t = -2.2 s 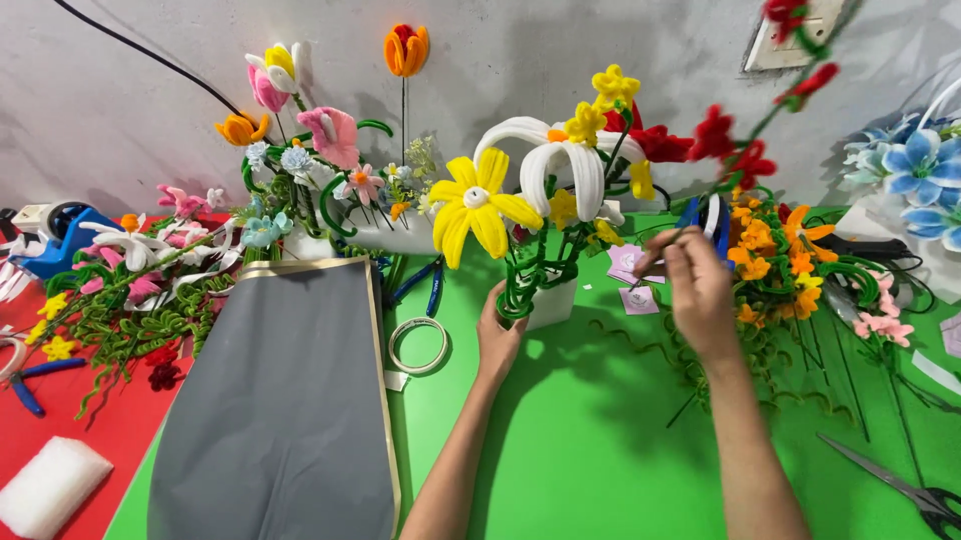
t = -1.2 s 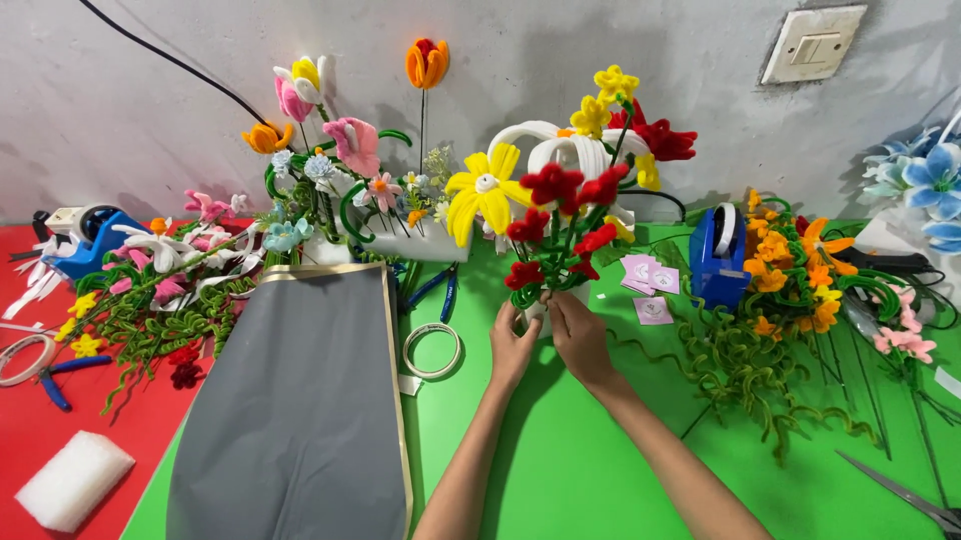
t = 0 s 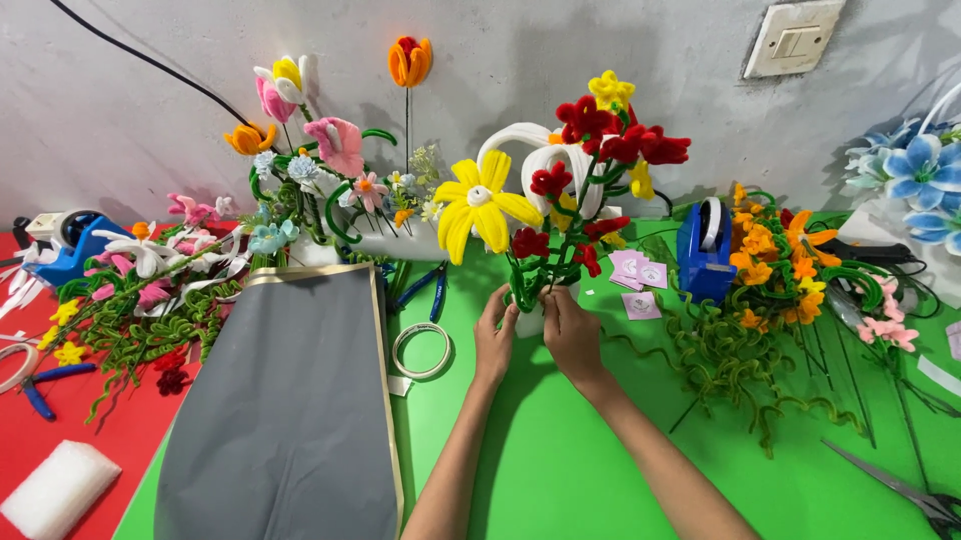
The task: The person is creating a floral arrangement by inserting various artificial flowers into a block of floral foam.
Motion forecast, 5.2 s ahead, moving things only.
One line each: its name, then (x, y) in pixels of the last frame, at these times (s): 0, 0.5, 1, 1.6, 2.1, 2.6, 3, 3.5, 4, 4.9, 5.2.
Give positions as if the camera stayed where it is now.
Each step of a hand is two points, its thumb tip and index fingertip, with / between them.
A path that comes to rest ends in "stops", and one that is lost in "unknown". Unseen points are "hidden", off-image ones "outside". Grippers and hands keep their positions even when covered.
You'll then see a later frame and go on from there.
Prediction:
left hand: (515, 303)/(513, 283) (531, 315)/(516, 283) (522, 304)/(515, 290) (524, 309)/(520, 293) (517, 303)/(508, 292) (505, 288)/(511, 278) (506, 298)/(499, 269) (509, 319)/(498, 280) (513, 297)/(508, 292) (528, 310)/(513, 281) (534, 312)/(516, 280)

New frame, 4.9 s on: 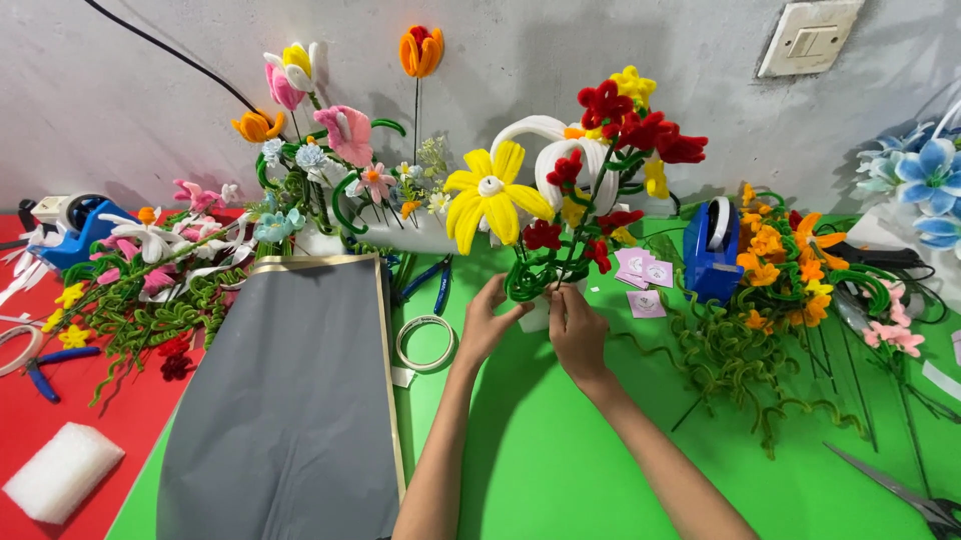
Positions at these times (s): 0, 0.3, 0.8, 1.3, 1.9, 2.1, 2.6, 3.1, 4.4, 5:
stem of small red flowers: (598, 175) (594, 181) (528, 207) (541, 179) (544, 144) (544, 143) (520, 155) (509, 173) (550, 170) (534, 168)
right hand: (556, 291)/(548, 296) (561, 287)/(547, 289) (554, 292)/(539, 289) (551, 278)/(538, 268) (547, 268)/(541, 255) (547, 268)/(541, 255) (542, 267)/(533, 260) (540, 273)/(531, 272) stops

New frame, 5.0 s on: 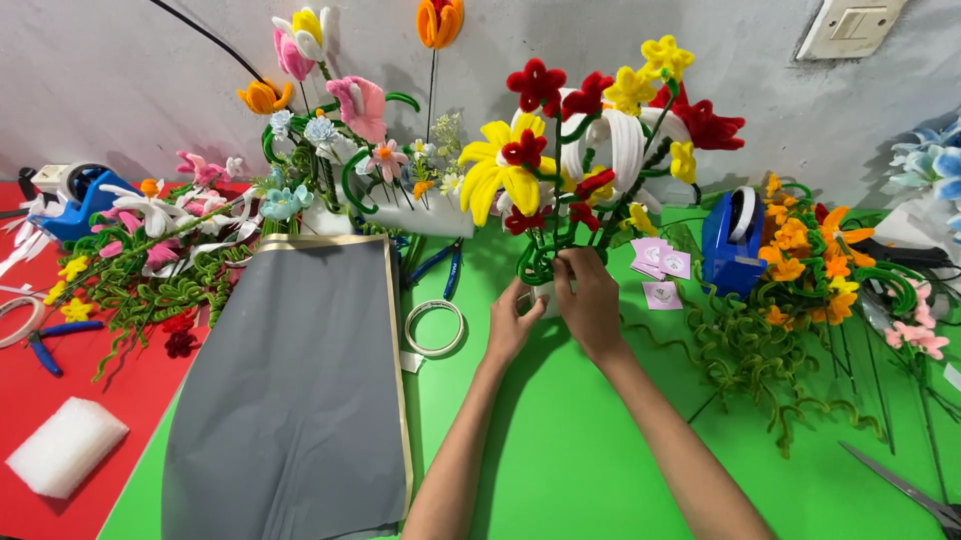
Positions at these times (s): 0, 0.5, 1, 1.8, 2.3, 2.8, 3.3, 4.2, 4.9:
white foam block with flower arrangement: (545, 297) (546, 295) (549, 294) (565, 287) (557, 293) stops
stem of small red flowers: (557, 150) (562, 139) (560, 136) (572, 154) (579, 167) (572, 163) (567, 159) (597, 124) (590, 116)
right hand: (559, 260)/(557, 260) (563, 254)/(560, 257) (561, 254)/(561, 251) (589, 289)/(583, 279) (571, 271)/(573, 259) (567, 264)/(568, 263) (567, 265)/(564, 264) (569, 251)/(567, 241) (564, 250)/(562, 243)

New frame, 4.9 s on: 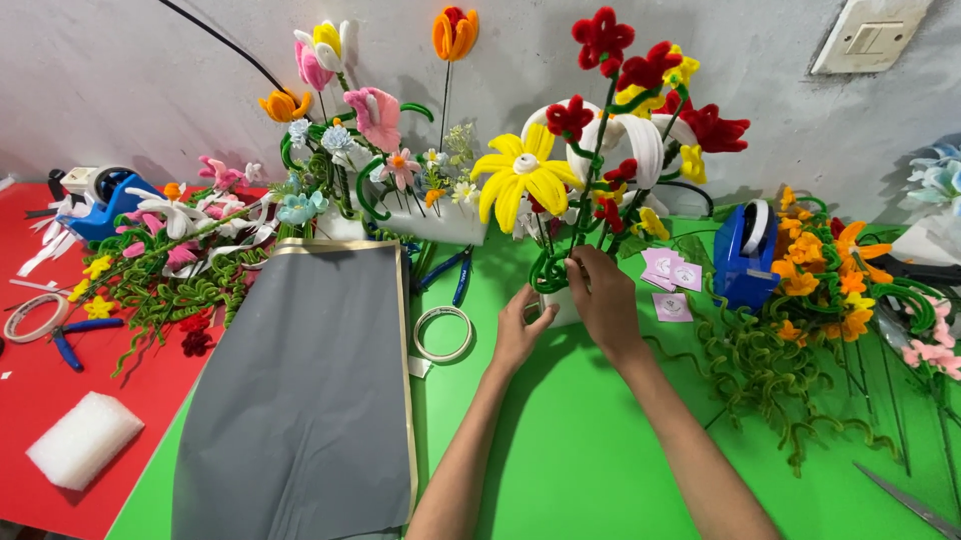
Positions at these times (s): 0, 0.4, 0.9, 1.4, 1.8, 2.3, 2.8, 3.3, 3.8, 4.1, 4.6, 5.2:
white foam block with flower arrangement: (559, 305) (557, 304) (557, 305) (560, 304) (569, 300) (564, 304) (563, 303) (566, 303) (573, 300) (571, 299) (571, 300) (581, 305)
stem of small red flowers: (601, 127) (599, 146) (587, 158) (593, 166) (591, 164) (582, 150) (560, 146) (573, 147) (615, 144) stops
left hand: (560, 307)/(544, 276) (557, 307)/(543, 278) (560, 307)/(545, 278) (561, 306)/(545, 274) (560, 306)/(544, 276) (558, 307)/(542, 276) (555, 308)/(541, 277) (556, 309)/(541, 277) (558, 308)/(543, 277) (559, 306)/(546, 276) (557, 305)/(545, 274) (558, 309)/(568, 301)
right hand: (571, 261)/(570, 253) (570, 272)/(569, 270) (572, 275)/(572, 274) (576, 280)/(574, 271) (599, 250)/(598, 237) (571, 218)/(573, 182) (556, 211)/(548, 171) (555, 212)/(537, 161) (617, 274)/(595, 274) (592, 303)/(587, 286) (590, 311)/(588, 290) (570, 318)/(601, 285)

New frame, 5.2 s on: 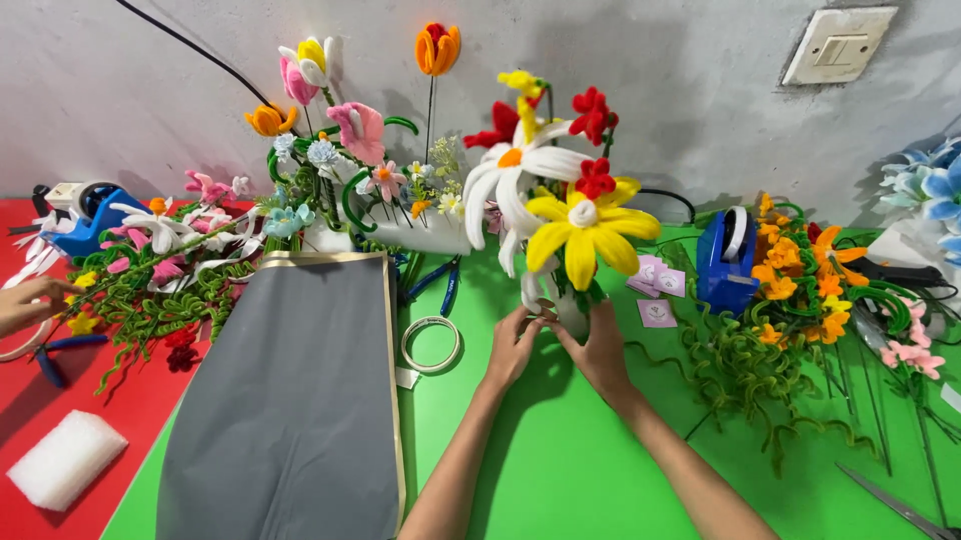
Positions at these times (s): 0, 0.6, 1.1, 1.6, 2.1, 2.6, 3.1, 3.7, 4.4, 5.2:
curly green pipe-cleaner stem: (658, 357) (658, 357) (658, 357) (658, 357) (658, 357) (658, 357) (674, 284) (604, 321) (596, 321) (679, 302)
curly green pipe-cleaner stem: hidden hidden hidden hidden hidden hidden (664, 383) (632, 391) (632, 391) hidden
left hand: (542, 316)/(552, 308) (566, 332)/(539, 291) (561, 325)/(539, 288) (560, 325)/(536, 284) (545, 325)/(528, 278) (534, 319)/(521, 282) (533, 321)/(524, 283) (532, 321)/(525, 285) stops
right hand: (555, 325)/(585, 292) (580, 321)/(594, 284) (582, 316)/(591, 279) (581, 313)/(591, 281) (583, 315)/(592, 280) (701, 328)/(688, 322) (659, 321)/(660, 316) (656, 347)/(656, 339) (586, 370)/(607, 371) (658, 342)/(665, 343)

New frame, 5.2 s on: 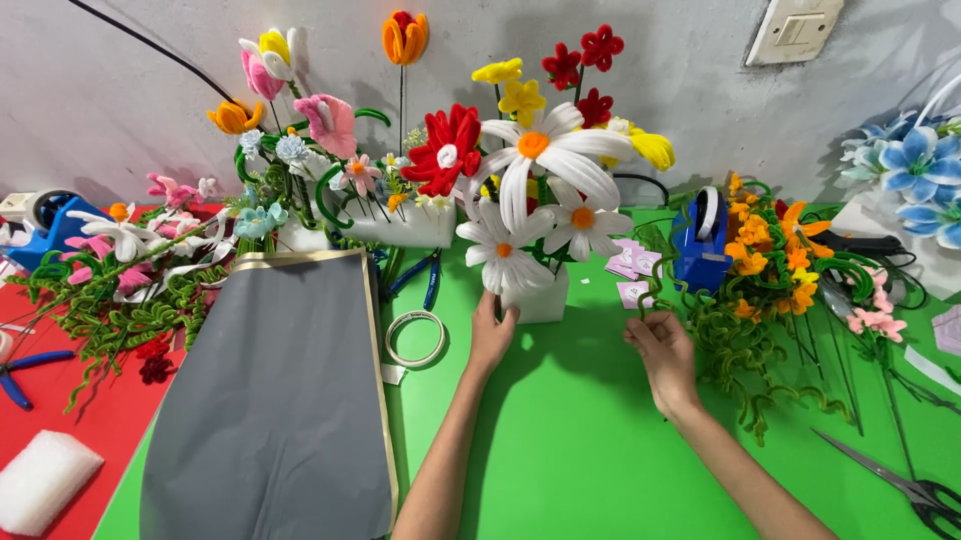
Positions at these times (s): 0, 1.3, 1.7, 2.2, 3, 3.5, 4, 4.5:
curly green pipe-cleaner stem: (655, 282) (645, 180) (640, 191) (650, 216) (638, 182) (634, 186) (635, 188) (636, 194)
right hand: (637, 322)/(643, 323) (581, 251)/(588, 258) (578, 273)/(586, 276) (609, 247)/(616, 253) (565, 264)/(571, 260) (560, 270)/(569, 266) (561, 270)/(567, 266) (570, 273)/(572, 252)

